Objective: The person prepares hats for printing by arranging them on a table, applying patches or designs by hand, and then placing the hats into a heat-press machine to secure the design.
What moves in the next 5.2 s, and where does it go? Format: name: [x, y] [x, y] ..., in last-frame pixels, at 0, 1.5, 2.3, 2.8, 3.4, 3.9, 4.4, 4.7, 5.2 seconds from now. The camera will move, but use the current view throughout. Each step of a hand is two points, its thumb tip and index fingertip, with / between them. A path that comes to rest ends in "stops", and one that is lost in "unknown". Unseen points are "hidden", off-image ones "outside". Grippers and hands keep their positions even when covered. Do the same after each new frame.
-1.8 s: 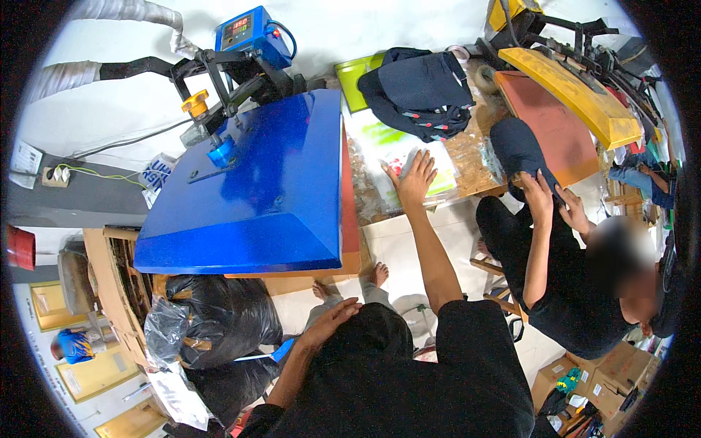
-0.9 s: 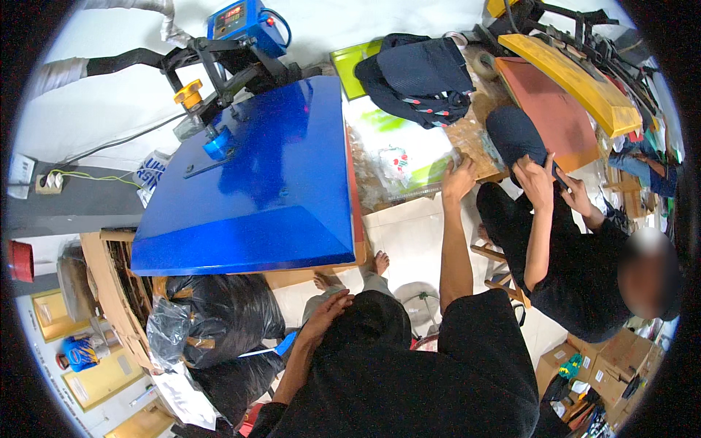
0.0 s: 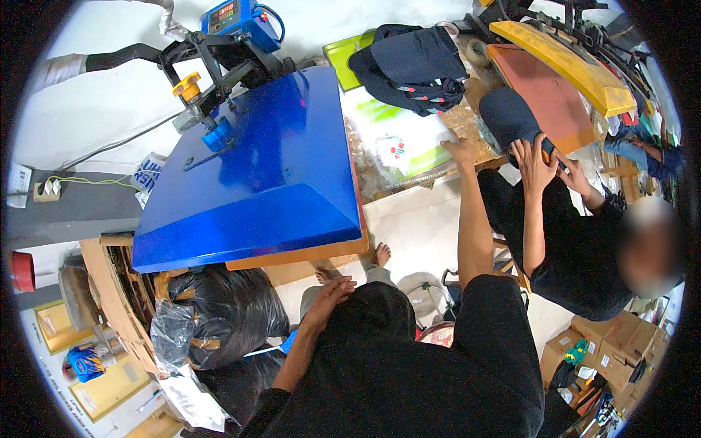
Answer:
navy blue cap: hidden hidden hidden [195, 242] [193, 238] [187, 290] [220, 314] [237, 321] [241, 315]
left hand: [345, 284]/[351, 278] [333, 290]/[340, 286] [326, 286]/[332, 281] [227, 278]/[225, 274] [199, 224]/[198, 226] [188, 309]/[193, 308] [216, 339]/[229, 319] [231, 333]/[234, 325] [234, 329]/[239, 325]
right hand: [441, 144]/[453, 137] [357, 159]/[369, 135] [401, 164]/[401, 155] [389, 240]/[386, 243] [291, 299]/[294, 291] [195, 304]/[199, 294] [230, 292]/[232, 288] [251, 295]/[252, 296] [250, 326]/[236, 308]

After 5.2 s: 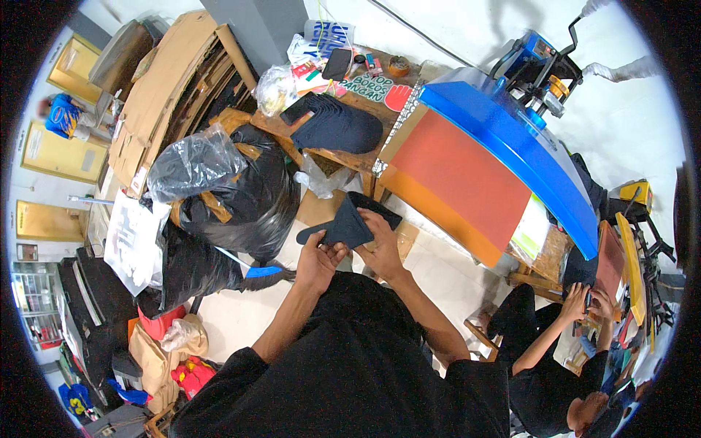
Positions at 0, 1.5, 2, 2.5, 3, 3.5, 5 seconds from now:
navy blue cap: [348, 224] [382, 163] [379, 164] [376, 165] [379, 167] [382, 171] [386, 174]
left hand: [320, 230]/[327, 231] [405, 170]/[402, 177] [383, 176]/[382, 175] [402, 181]/[400, 159] [410, 191]/[394, 155] [409, 197]/[385, 152] [413, 210]/[384, 157]
right hand: [352, 242]/[358, 216] [413, 205]/[425, 200] [381, 210]/[404, 175] [395, 231]/[407, 186] [411, 184]/[405, 173] [416, 190]/[397, 171] [428, 225]/[421, 207]

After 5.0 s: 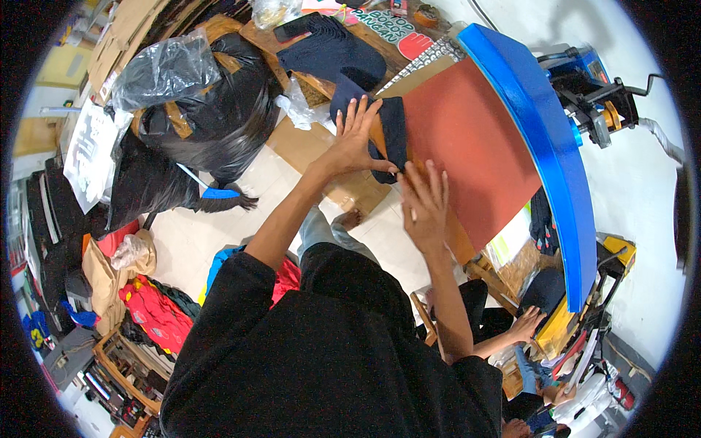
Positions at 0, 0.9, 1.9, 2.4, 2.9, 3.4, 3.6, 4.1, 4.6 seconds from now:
navy blue cap: [375, 120] [364, 113] [369, 111] [379, 115] [372, 100] [369, 95] [368, 97] [367, 115] [366, 111]
small green and red logo patch: hidden hidden hidden hidden hidden hidden hidden [411, 168] [395, 127]
left hand: [394, 172]/[378, 101] [393, 171]/[376, 100] [390, 167]/[379, 103] [382, 164]/[372, 98] [371, 155]/[366, 94] [374, 159]/[367, 95] [375, 161]/[367, 95] [391, 173]/[376, 103] [398, 172]/[378, 102]
right hand: [406, 195]/[404, 172] [387, 148]/[387, 117] [378, 161]/[390, 122] [494, 255]/[492, 253] [499, 229]/[500, 228] [507, 233]/[510, 229] [512, 239]/[515, 235] [423, 156]/[417, 139] [402, 152]/[401, 128]

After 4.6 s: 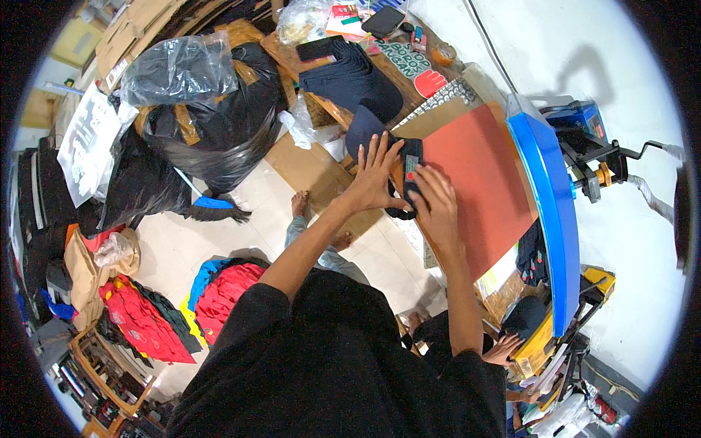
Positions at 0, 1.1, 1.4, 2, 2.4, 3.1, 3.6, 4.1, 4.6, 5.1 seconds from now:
right hand: [417, 192]/[419, 170] [409, 205]/[415, 172] [418, 198]/[422, 170] [464, 172]/[426, 176] [446, 167]/[407, 187] [446, 162]/[407, 186] [446, 162]/[409, 188] [425, 179]/[420, 178] [408, 195]/[408, 176] [407, 196]/[409, 174]

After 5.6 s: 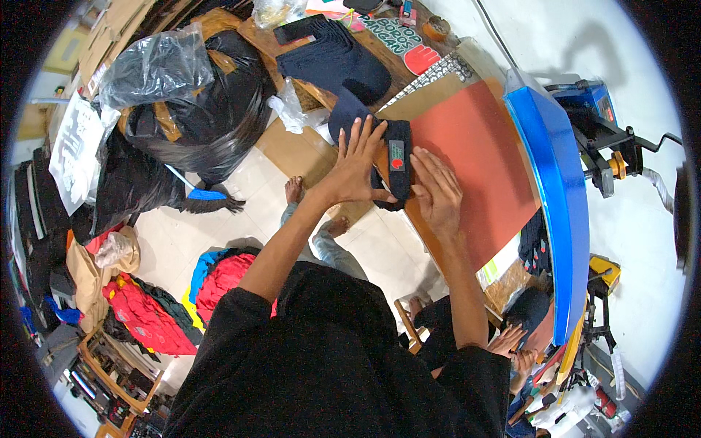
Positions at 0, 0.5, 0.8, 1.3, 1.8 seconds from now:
navy blue cap: [376, 131] [376, 132] [379, 132] [368, 128] [360, 122]
blue heat press lid with lever: [554, 195] [554, 195] [554, 195] [539, 181] [461, 174]
right hand: [413, 182]/[416, 157] [420, 262]/[422, 232] [530, 358]/[551, 317] [539, 336]/[578, 317] [499, 331]/[547, 307]

